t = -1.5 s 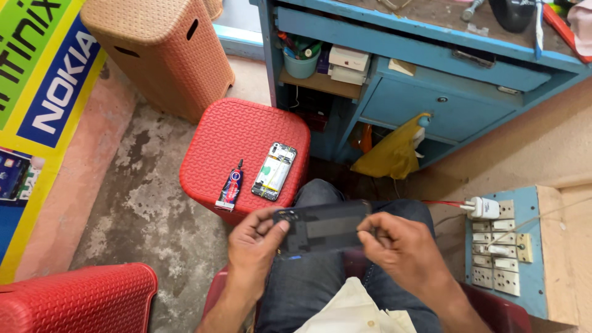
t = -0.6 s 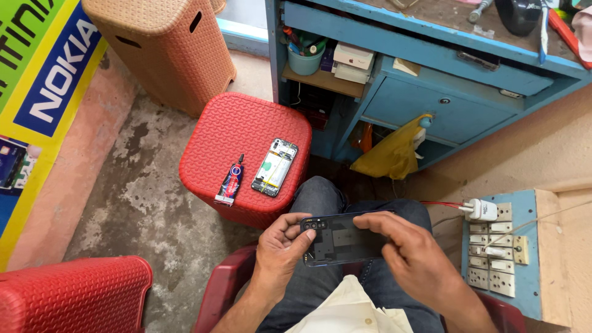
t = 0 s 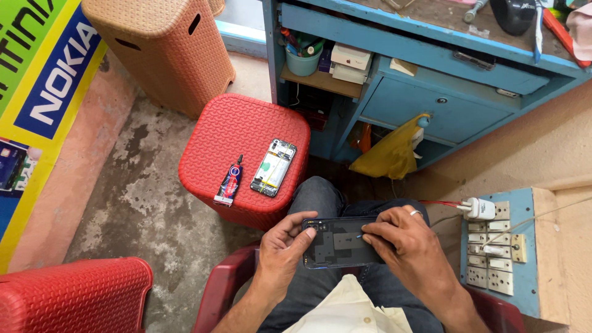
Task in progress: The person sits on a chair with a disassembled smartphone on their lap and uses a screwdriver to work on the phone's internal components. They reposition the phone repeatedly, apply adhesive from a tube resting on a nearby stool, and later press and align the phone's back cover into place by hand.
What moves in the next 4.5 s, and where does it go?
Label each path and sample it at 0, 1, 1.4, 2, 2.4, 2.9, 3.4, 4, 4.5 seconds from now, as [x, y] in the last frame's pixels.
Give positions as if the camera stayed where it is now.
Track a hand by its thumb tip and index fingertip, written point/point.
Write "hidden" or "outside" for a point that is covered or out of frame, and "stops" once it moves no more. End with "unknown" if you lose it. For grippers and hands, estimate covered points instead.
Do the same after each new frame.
dark phone back cover: [350, 241] [358, 248] [353, 247] [343, 246] [341, 247] [336, 252] [332, 255] [339, 259] [339, 259]
left hand: [313, 232]/[316, 215] [317, 235]/[321, 219] [322, 239]/[327, 227] [326, 240]/[328, 237] [325, 242]/[323, 219] [324, 237]/[328, 226] [326, 235]/[328, 231] stops
right hand: [369, 238]/[369, 227] [394, 228]/[386, 212] [362, 235]/[359, 226] [339, 241]/[339, 230] [345, 233]/[349, 227] [338, 233]/[346, 229] [337, 235]/[343, 231] [335, 237]/[339, 228] [336, 237]/[338, 231]

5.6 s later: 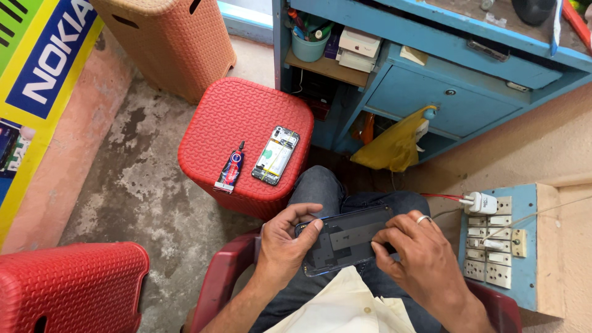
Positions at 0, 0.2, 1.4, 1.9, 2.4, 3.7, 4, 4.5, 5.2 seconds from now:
right hand: [377, 248]/[383, 241] [385, 241]/[391, 238] [375, 232]/[375, 219] [371, 231]/[366, 220] [364, 229]/[367, 223] [370, 235]/[371, 231] [366, 234]/[368, 229] [360, 238]/[362, 230] [365, 237]/[363, 233]

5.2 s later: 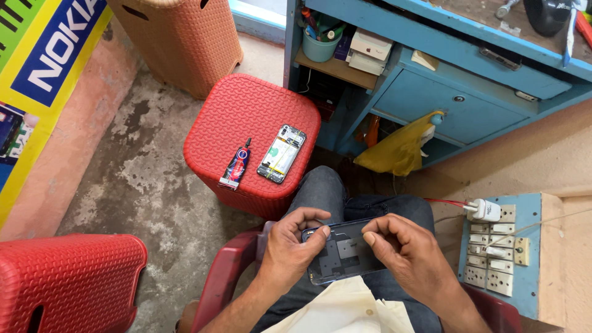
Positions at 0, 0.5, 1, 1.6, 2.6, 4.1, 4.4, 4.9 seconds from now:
right hand: [371, 238]/[369, 234] [375, 240]/[378, 233] [374, 244]/[374, 232] [359, 249]/[363, 241] [370, 243]/[366, 221] [374, 237]/[368, 234] [358, 238]/[361, 231] [351, 238]/[358, 232]

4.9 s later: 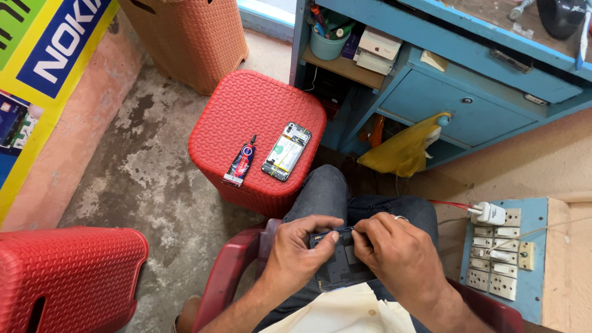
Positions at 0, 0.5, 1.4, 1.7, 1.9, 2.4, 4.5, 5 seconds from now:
right hand: [356, 237]/[363, 231] [358, 233]/[361, 225] [368, 232]/[368, 224] [365, 230]/[366, 226] [362, 232]/[361, 228] [359, 232]/[356, 228] unknown

